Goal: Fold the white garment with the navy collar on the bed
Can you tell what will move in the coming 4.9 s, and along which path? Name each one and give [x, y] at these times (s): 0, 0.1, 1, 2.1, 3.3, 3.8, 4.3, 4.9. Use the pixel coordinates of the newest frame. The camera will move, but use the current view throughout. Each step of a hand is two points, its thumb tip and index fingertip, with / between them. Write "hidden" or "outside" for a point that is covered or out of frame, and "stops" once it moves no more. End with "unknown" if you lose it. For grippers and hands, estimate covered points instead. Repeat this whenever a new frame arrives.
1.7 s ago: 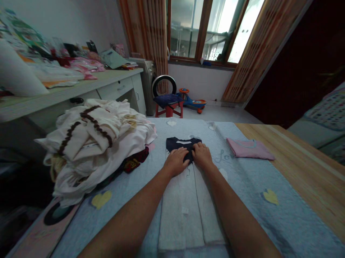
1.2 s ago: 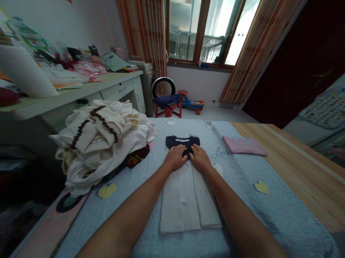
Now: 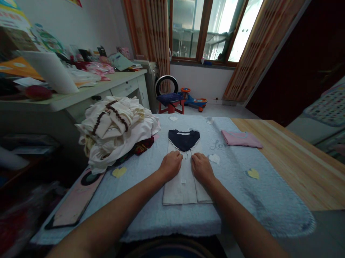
white garment with navy collar: [185, 162] [186, 162] [185, 163] [185, 163] [186, 159] [185, 153] [186, 152] [186, 150]
left hand: [180, 162]/[182, 161] [180, 168]/[184, 164] [179, 184]/[180, 184] [175, 205]/[181, 198] [176, 178]/[178, 175] [176, 152]/[176, 149] unknown
right hand: [193, 161]/[191, 160] [193, 163]/[190, 160] [196, 179]/[195, 181] [201, 204]/[199, 199] [209, 189]/[204, 185] [200, 156]/[200, 158] [201, 153]/[199, 155] [202, 150]/[201, 151]

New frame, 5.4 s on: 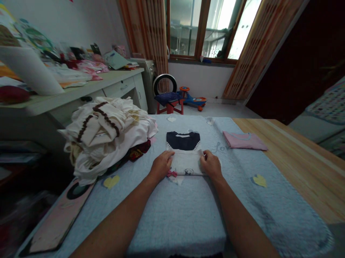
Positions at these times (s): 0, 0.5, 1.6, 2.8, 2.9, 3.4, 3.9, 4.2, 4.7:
left hand: [171, 159]/[176, 154] [170, 159]/[173, 153] [182, 167]/[182, 156] [178, 160]/[180, 151] [178, 161]/[180, 151] [178, 161]/[178, 151] [184, 166]/[185, 156] [184, 167]/[185, 156] [181, 165]/[184, 154]
right hand: [203, 156]/[202, 154] [202, 155]/[202, 154] [189, 161]/[187, 155] [189, 162]/[191, 151] [188, 163]/[187, 153] [186, 164]/[189, 151] [188, 162]/[189, 151] [188, 162]/[191, 150] [188, 159]/[186, 152]

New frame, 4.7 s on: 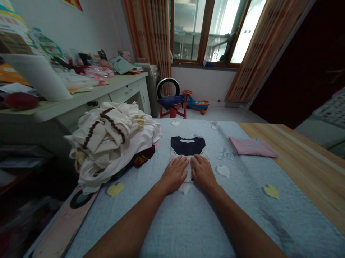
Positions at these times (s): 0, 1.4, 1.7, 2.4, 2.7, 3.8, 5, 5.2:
left hand: [187, 172]/[190, 161] [186, 178]/[189, 161] [187, 178]/[189, 160] [189, 179]/[189, 161] [190, 180]/[189, 161] [189, 178]/[188, 161] [186, 173]/[188, 161] [186, 173]/[188, 161]

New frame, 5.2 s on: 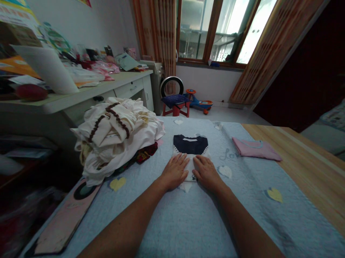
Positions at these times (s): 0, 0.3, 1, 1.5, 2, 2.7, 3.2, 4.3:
left hand: [187, 171]/[190, 159] [187, 171]/[190, 160] [189, 175]/[189, 160] [189, 179]/[190, 160] [189, 179]/[190, 160] [189, 178]/[189, 160] [189, 178]/[189, 160] [192, 181]/[189, 160]
right hand: [194, 170]/[192, 159] [192, 174]/[193, 158] [193, 177]/[194, 159] [194, 179]/[197, 158] [197, 177]/[197, 157] [195, 177]/[197, 158] [192, 178]/[197, 157] [197, 179]/[198, 157]

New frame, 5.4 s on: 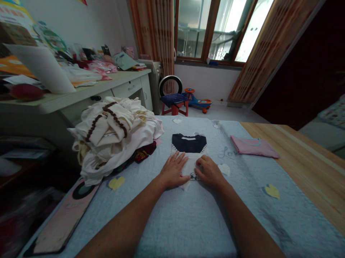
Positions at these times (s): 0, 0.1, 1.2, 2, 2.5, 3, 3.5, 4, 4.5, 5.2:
right hand: [197, 168]/[197, 167] [197, 168]/[196, 166] [190, 177]/[194, 161] [197, 177]/[195, 161] [198, 177]/[195, 161] [192, 178]/[194, 162] [197, 178]/[194, 161] [197, 177]/[195, 161] [202, 178]/[198, 164] [210, 178]/[199, 163]

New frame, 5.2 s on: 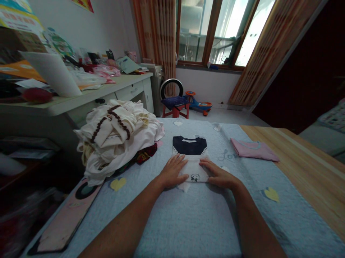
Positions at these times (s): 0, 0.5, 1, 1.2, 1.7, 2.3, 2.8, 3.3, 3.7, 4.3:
left hand: [187, 177]/[188, 161] [185, 176]/[186, 159] [186, 176]/[184, 159] [188, 177]/[184, 158] [181, 166]/[184, 159] [182, 170]/[185, 161] [185, 175]/[185, 161] [185, 176]/[183, 159] [185, 175]/[187, 160] [189, 177]/[188, 160]
right hand: [210, 180]/[199, 165] [199, 165]/[195, 161] [197, 165]/[196, 159] [197, 166]/[196, 158] [192, 169]/[195, 158] [187, 173]/[193, 158] [190, 173]/[193, 158] [195, 168]/[197, 157] stops

